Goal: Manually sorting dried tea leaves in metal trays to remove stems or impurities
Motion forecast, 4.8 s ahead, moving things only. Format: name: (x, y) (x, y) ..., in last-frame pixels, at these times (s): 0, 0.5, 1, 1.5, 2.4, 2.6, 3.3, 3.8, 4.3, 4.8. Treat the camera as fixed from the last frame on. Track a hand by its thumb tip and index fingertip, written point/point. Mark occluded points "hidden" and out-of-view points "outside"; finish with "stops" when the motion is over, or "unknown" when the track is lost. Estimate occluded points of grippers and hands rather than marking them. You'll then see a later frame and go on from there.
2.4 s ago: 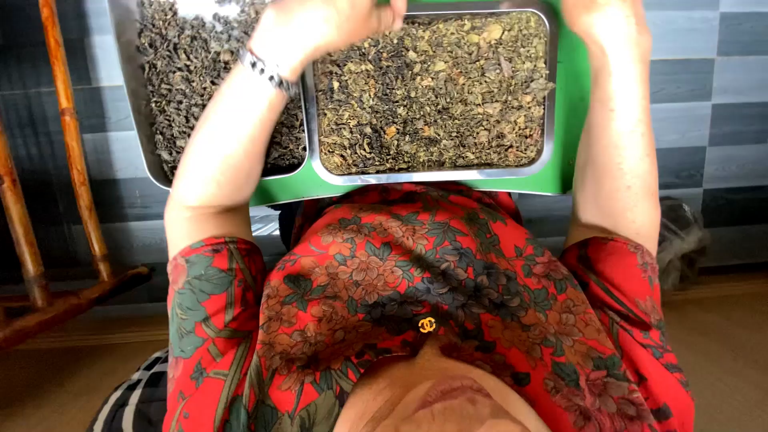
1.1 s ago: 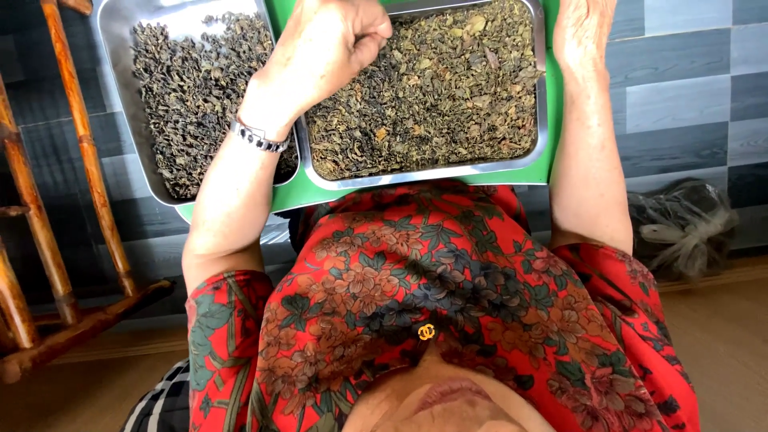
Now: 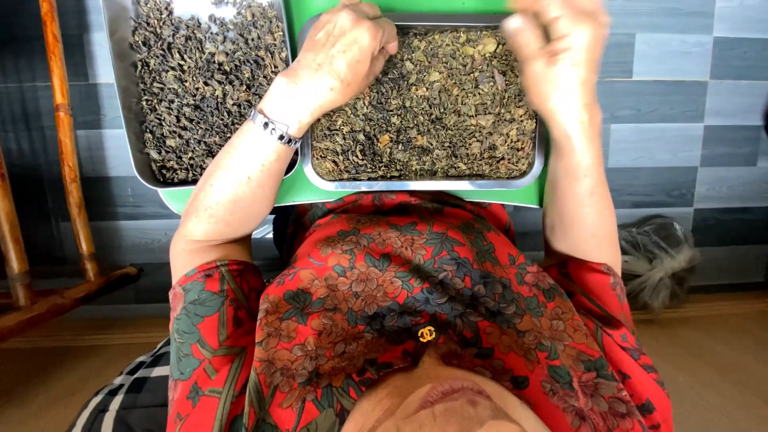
left hand: (373, 47)/(386, 52) (377, 52)/(376, 51) (375, 66)/(398, 43) (424, 85)/(426, 71) (348, 77)/(350, 50) (354, 76)/(355, 52) (387, 85)/(398, 47) (391, 85)/(382, 78) (243, 98)/(236, 104) (263, 94)/(252, 80)
right hand: (492, 26)/(487, 20) (404, 83)/(391, 64) (412, 76)/(420, 68) (419, 80)/(422, 83) (386, 73)/(394, 74) (403, 61)/(410, 59) (403, 78)/(400, 73) (395, 80)/(385, 75) (397, 83)/(396, 85) (423, 70)/(412, 69)

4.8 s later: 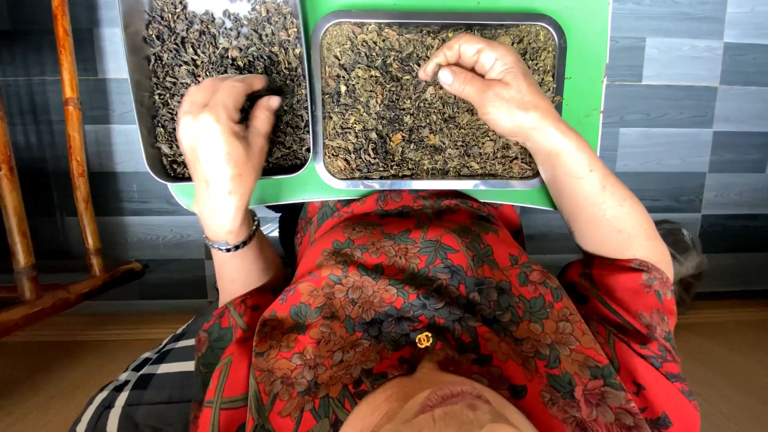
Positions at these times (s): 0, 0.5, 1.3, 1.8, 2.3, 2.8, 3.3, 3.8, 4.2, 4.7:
small dark tea leaf piece: (436, 74) (462, 64) (483, 67) (492, 64) hidden hidden hidden hidden hidden hidden
left hand: (277, 96)/(266, 82) (397, 86)/(393, 90) (414, 71)/(427, 81) (412, 120)/(413, 117) (402, 104)/(411, 104) (415, 109)/(410, 127) (286, 80)/(294, 86) (262, 88)/(251, 64) (354, 77)/(350, 54) (403, 88)/(405, 66)
right hand: (438, 75)/(426, 73) (459, 70)/(460, 64) (482, 72)/(480, 71) (488, 71)/(492, 65) (305, 71)/(306, 69) (482, 114)/(492, 113) (482, 131)/(482, 115) (492, 121)/(490, 125) (498, 110)/(502, 114) (503, 110)/(509, 99)

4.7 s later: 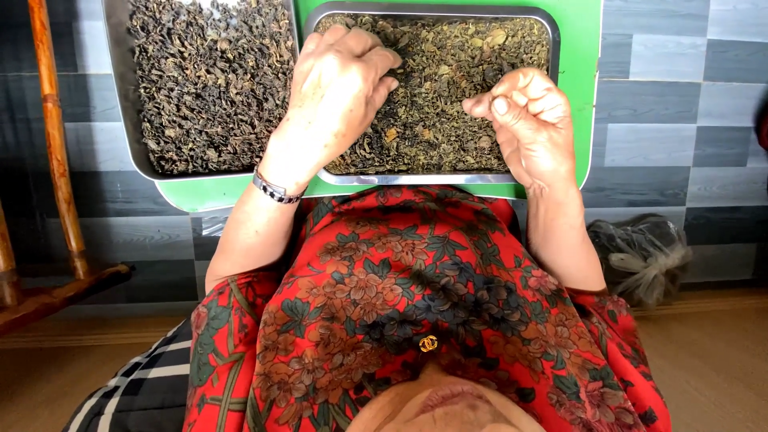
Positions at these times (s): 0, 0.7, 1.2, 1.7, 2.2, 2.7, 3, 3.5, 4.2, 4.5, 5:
left hand: (394, 82)/(396, 59) (416, 83)/(416, 79) (374, 51)/(384, 54) (384, 55)/(402, 53) (402, 49)/(399, 50) (382, 79)/(394, 83) (393, 83)/(395, 79) (397, 87)/(406, 66) (394, 93)/(403, 74) (393, 95)/(401, 77) (408, 102)/(415, 83)
right hand: (494, 104)/(500, 93) (498, 96)/(507, 84) (489, 94)/(493, 87) (493, 91)/(493, 85) (446, 126)/(446, 114) (446, 126)/(448, 110) (448, 123)/(445, 109) (458, 111)/(467, 111) (466, 116)/(458, 116) (456, 128)/(444, 119) (457, 103)/(452, 101)

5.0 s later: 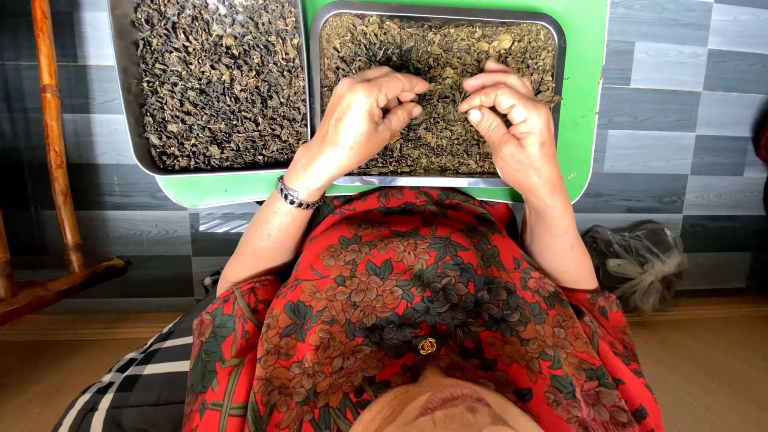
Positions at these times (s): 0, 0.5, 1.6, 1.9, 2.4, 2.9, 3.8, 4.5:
curled dried tea leaf: (419, 101) (427, 119) hidden hidden hidden hidden hidden hidden
left hand: (418, 107)/(426, 88) (424, 127)/(438, 106) (375, 146)/(377, 144) (373, 147)/(377, 143) (373, 147)/(374, 143) (373, 148)/(376, 145) (359, 148)/(361, 146) (309, 194)/(341, 179)
right hand: (466, 110)/(461, 108) (473, 105)/(456, 114) (262, 71)/(286, 71) (436, 99)/(437, 112) (449, 129)/(436, 110) (453, 110)/(458, 105) (431, 133)/(425, 118) (432, 133)/(432, 116)

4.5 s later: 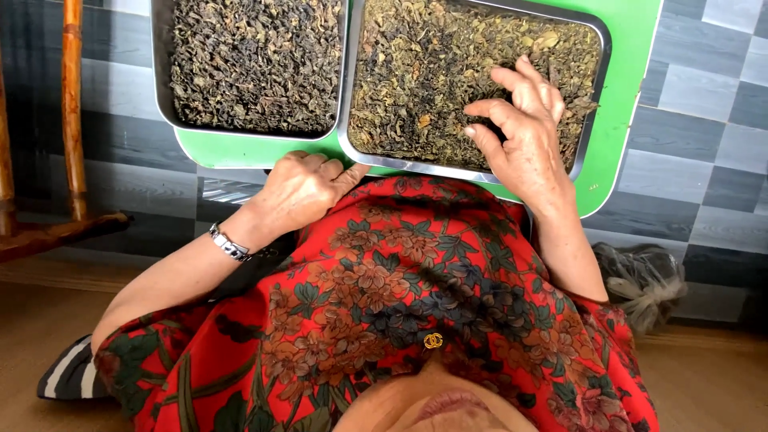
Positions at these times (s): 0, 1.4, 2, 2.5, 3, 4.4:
left hand: (331, 173)/(365, 162) (327, 138)/(324, 139) (421, 107)/(419, 107) (441, 122)/(443, 104) (439, 131)/(438, 127) (360, 66)/(364, 70)
right hand: (467, 127)/(470, 110) (477, 112)/(478, 110) (491, 115)/(492, 109) (472, 134)/(460, 134) (475, 130)/(473, 120) (474, 121)/(473, 119)

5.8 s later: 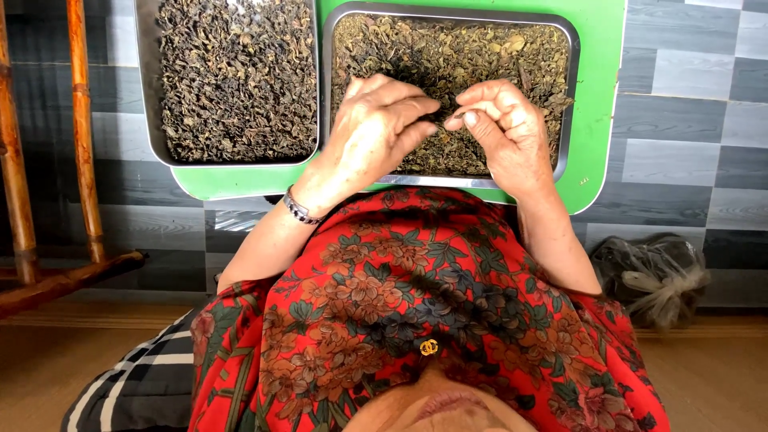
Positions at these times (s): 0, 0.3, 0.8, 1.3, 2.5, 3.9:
left hand: (435, 127)/(439, 102) (446, 126)/(443, 124) (289, 67)/(287, 80) (340, 77)/(338, 69) (442, 73)/(428, 84) (274, 68)/(273, 42)
right hand: (465, 112)/(459, 102) (450, 118)/(452, 97) (474, 115)/(448, 125) (458, 85)/(445, 81) (465, 108)/(469, 93) (436, 81)/(445, 94)

